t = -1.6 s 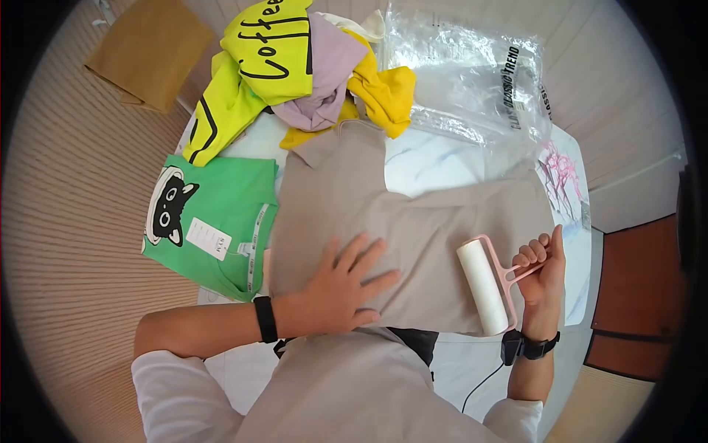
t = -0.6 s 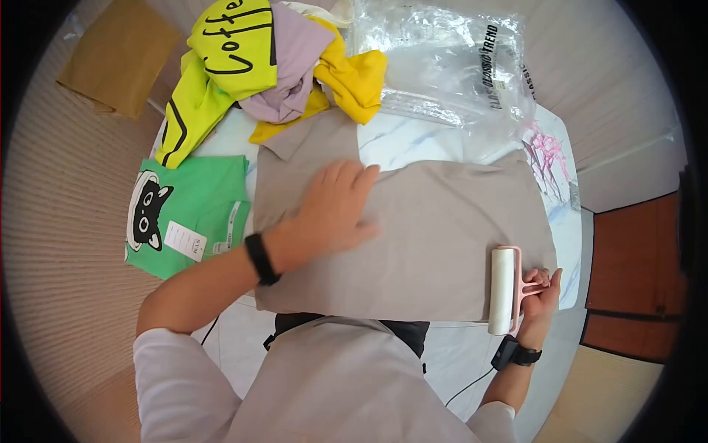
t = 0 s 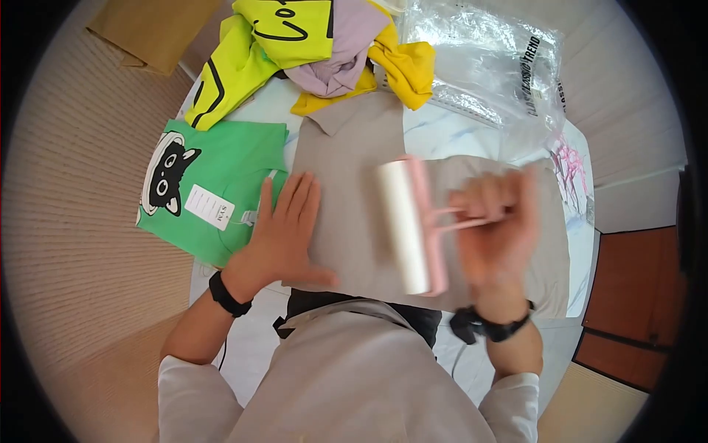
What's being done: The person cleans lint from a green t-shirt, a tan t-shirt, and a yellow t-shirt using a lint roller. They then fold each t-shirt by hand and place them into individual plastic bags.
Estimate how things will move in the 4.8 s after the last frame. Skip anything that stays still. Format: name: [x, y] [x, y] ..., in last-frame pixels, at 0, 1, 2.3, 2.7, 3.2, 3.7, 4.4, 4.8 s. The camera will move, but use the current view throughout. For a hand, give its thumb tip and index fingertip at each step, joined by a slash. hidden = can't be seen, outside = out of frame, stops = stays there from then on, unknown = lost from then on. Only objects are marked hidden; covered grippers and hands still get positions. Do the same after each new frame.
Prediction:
pink lint roller: [418, 226] [502, 210] [550, 257] [516, 214] [428, 205] [550, 245] [513, 241] [401, 228]
tan t-shirt: [382, 238] [382, 238] [431, 210] [434, 214] [413, 231] stops
left hand: [331, 277]/[312, 182] [344, 272]/[334, 175] [353, 187]/[400, 116] [355, 214]/[389, 130] [330, 242]/[353, 148] [330, 241]/[353, 148] unknown
right hand: [533, 168]/[511, 209] [584, 180]/[559, 204] [589, 272]/[578, 276] [597, 193]/[571, 213] [519, 175]/[493, 191] [609, 243]/[592, 250] [603, 240]/[575, 249] [493, 201]/[468, 214]

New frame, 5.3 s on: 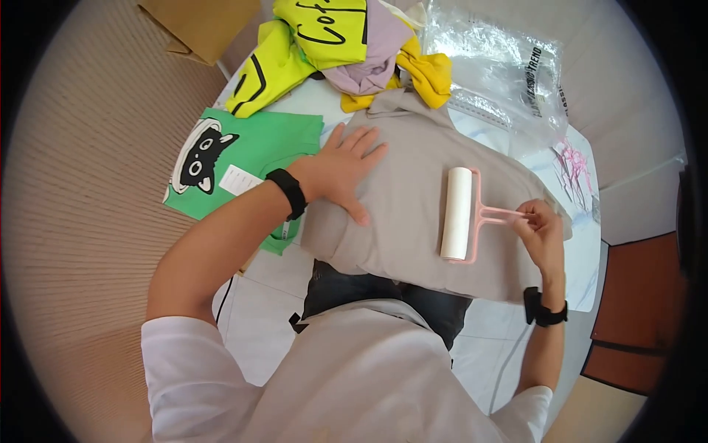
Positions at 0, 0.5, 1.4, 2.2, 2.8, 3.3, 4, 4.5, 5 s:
pink lint roller: [467, 215] [387, 196] [525, 244] [559, 250] [559, 215] [590, 226] [541, 204] [503, 179] [506, 177]
left hand: [358, 224]/[381, 144] [333, 238]/[359, 155] [328, 237]/[360, 157] [377, 230]/[418, 153] [425, 242]/[462, 168] [419, 246]/[460, 176] [424, 234]/[460, 165] [425, 233]/[456, 156] [405, 215]/[432, 146]
right hand: [515, 216]/[521, 214] [442, 218]/[445, 196] [546, 261]/[538, 238] [579, 264]/[573, 246] [578, 234]/[575, 213] [599, 248]/[600, 229] [562, 219]/[559, 202] [529, 192]/[524, 174] [530, 187]/[525, 172]

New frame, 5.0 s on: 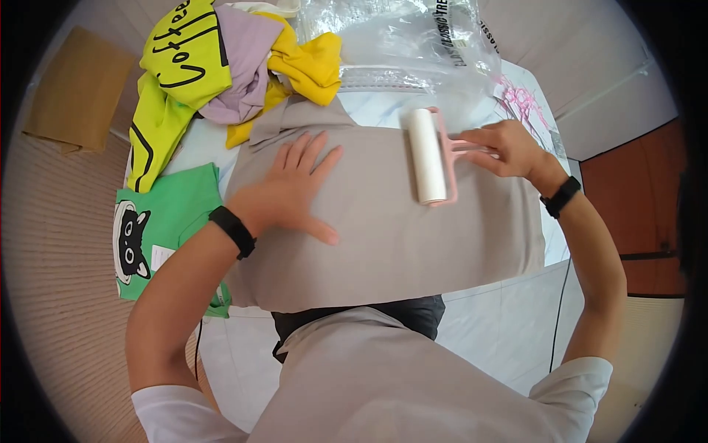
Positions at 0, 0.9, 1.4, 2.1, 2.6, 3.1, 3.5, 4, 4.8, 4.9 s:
pink lint roller: [436, 155] [533, 176] [536, 177] [533, 181] [544, 169] [564, 188] [559, 222] [582, 169] [535, 94] [536, 93]
right hand: [468, 159]/[458, 141] [552, 188]/[550, 178] [557, 188]/[556, 184] [550, 193]/[548, 190] [557, 182]/[553, 177] [576, 200]/[574, 198] [571, 238]/[570, 230] [592, 188]/[592, 195] [541, 108]/[544, 111] [544, 114]/[549, 111]

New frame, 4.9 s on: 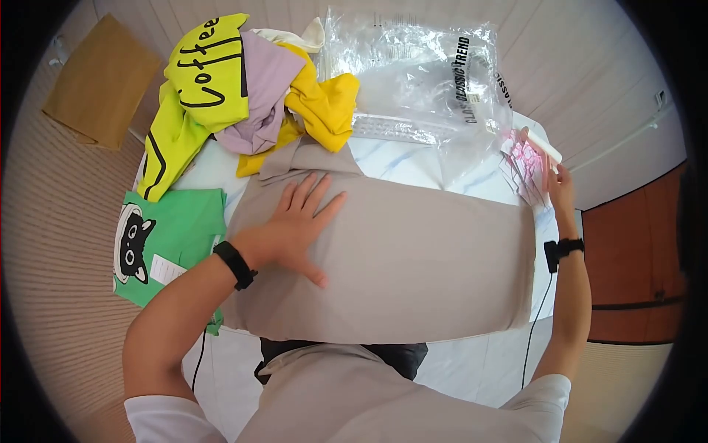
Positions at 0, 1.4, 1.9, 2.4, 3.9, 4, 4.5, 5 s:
tan t-shirt: [385, 260] [376, 255] [324, 216] hidden [377, 194] [376, 196] [373, 200] [356, 206]
left hand: [324, 288]/[340, 195] [276, 342]/[271, 328] [92, 155]/[115, 64] unknown
right hand: [549, 172]/[554, 168] [475, 347]/[480, 328] [659, 195]/[642, 166] unknown

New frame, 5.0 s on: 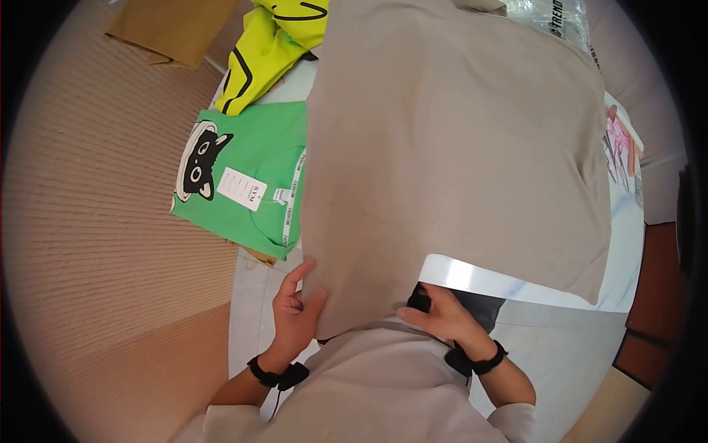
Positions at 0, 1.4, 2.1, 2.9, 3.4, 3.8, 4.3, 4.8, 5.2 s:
tan t-shirt: [448, 150] [441, 136] [458, 142] [482, 166] [495, 161] [506, 133] [491, 115] stops
left hand: [324, 292]/[313, 264] [373, 255]/[350, 200] [406, 291]/[405, 220] [320, 271]/[345, 256] [309, 253]/[325, 242] [314, 130]/[315, 129] [363, 108]/[360, 115] [342, 118]/[341, 127] [338, 127]/[334, 134]
right hand: [402, 309]/[400, 284] [442, 275]/[441, 244] [475, 298]/[500, 246] [590, 312]/[590, 296] [612, 305]/[612, 300] [647, 222]/[644, 220] [617, 180]/[613, 182] [617, 191]/[612, 200] [614, 198]/[612, 210]

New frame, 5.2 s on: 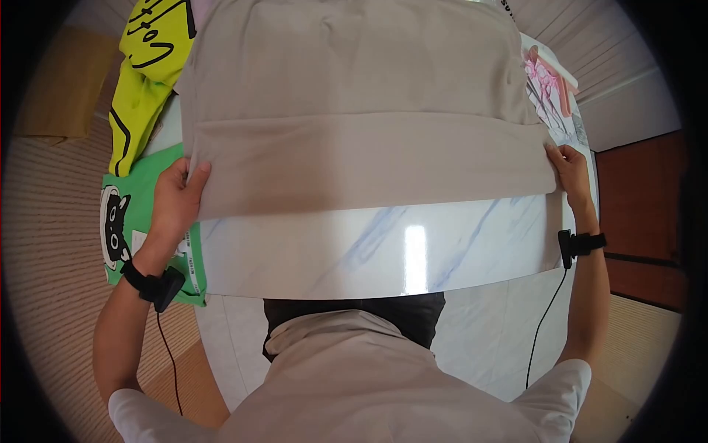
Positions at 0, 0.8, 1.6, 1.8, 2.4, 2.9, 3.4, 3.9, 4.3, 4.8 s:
tan t-shirt: [365, 102] [385, 101] [381, 97] [382, 100] [384, 97] [380, 100] [351, 100] [353, 158] [363, 174] [381, 163]
left hand: [207, 163]/[209, 170] [212, 173]/[207, 177] [210, 179]/[201, 176] [210, 179]/[200, 151] [271, 206]/[283, 157] [273, 208]/[283, 160] [269, 228]/[268, 177] [292, 311]/[283, 256] [287, 322]/[279, 272] [298, 267]/[304, 201]
right hand: [549, 145]/[549, 158] [545, 136]/[548, 142] [547, 122]/[553, 131] [560, 130]/[564, 133] [548, 134]/[546, 130] [555, 131]/[554, 125] [530, 184]/[532, 180] [543, 252]/[546, 246] [544, 257]/[546, 246] [540, 156]/[543, 137]

